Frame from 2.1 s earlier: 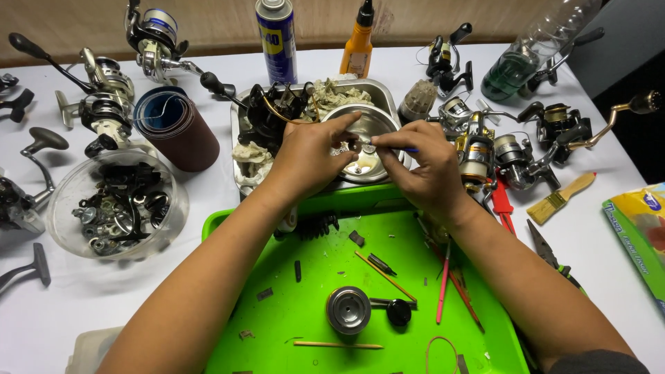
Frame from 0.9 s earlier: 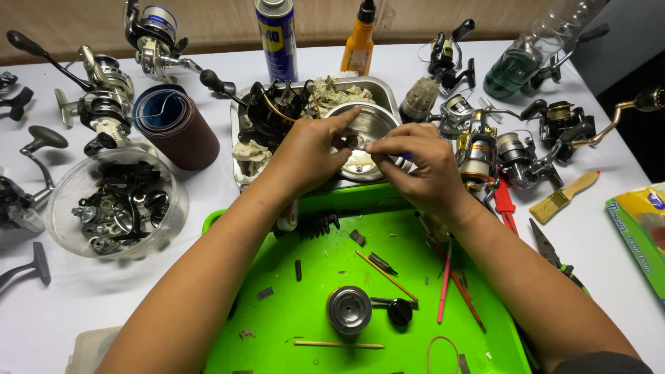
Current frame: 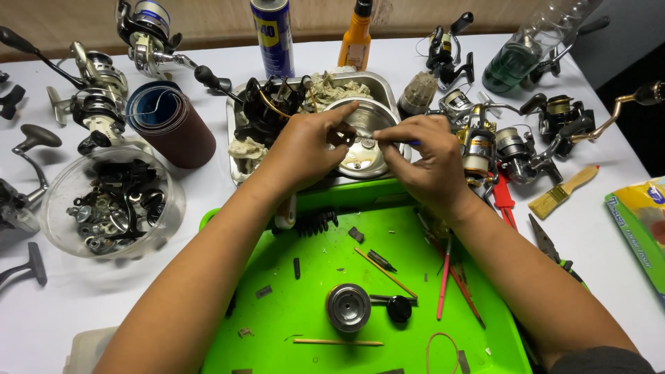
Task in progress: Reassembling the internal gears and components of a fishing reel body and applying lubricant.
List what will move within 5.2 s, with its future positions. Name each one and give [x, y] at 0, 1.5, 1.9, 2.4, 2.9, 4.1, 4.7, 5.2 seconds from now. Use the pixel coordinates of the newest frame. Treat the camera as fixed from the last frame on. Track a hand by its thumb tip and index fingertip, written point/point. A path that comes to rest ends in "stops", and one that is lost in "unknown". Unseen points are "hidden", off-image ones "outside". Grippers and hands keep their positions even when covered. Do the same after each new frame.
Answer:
left hand: [342, 146]/[357, 101] [344, 146]/[360, 110] [344, 146]/[358, 132] [349, 147]/[361, 127] [350, 142]/[361, 119] stops

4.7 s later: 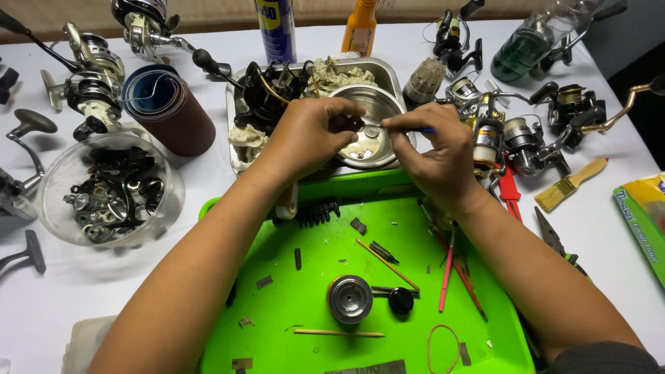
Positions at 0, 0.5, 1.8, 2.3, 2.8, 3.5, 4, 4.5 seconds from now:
thin blue-handled brush: [399, 127] [400, 125] [399, 125] [399, 123] [395, 129] [396, 134] [408, 120] [389, 138]
right hand: [391, 126]/[388, 128] [392, 123]/[388, 125] [388, 124]/[384, 123] [388, 122]/[384, 120] [382, 130]/[377, 125] [381, 133]/[380, 134] [402, 117]/[397, 118] [386, 138]/[380, 134]

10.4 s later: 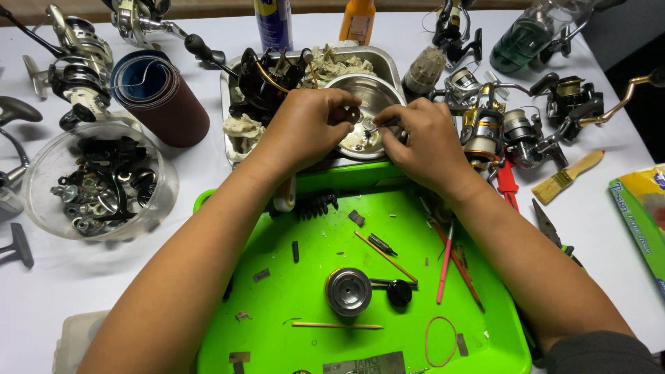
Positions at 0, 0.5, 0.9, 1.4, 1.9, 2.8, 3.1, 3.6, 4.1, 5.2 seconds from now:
thin blue-handled brush: [387, 125] [387, 123] [400, 116] [393, 122] [393, 123] [400, 116] [398, 120] [398, 121] [397, 121] [391, 126]
right hand: [386, 130]/[379, 123] [385, 126]/[379, 121] [388, 113]/[383, 112] [383, 121]/[377, 119] [381, 122]/[376, 121] [392, 116]/[387, 116] [392, 120]/[386, 119] [389, 122]/[383, 121] [385, 123]/[381, 123] [378, 127]/[372, 127]

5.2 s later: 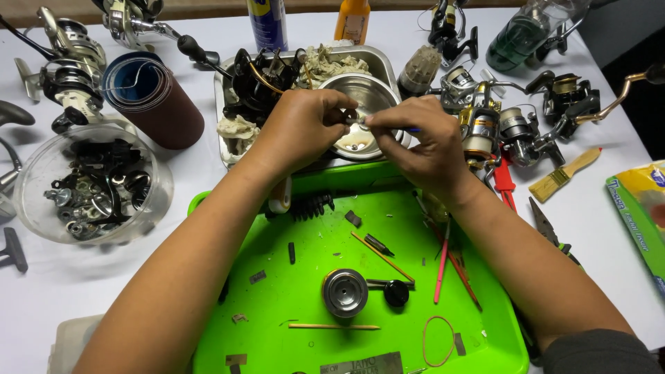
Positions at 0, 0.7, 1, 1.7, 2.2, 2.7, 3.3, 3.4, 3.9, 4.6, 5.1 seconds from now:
thin blue-handled brush: [387, 126] [388, 127] [397, 115] [383, 127] [407, 113] [398, 119] [393, 121] [398, 116] [396, 117] [390, 123] [388, 126]
right hand: [373, 127]/[368, 127] [378, 124]/[371, 129] [393, 114]/[385, 114] [383, 131]/[379, 128] [399, 109]/[391, 110] [389, 118]/[383, 117] [383, 120]/[377, 122] [390, 115]/[385, 117] [388, 117]/[382, 119] [378, 121]/[373, 122] [375, 123]/[369, 124]

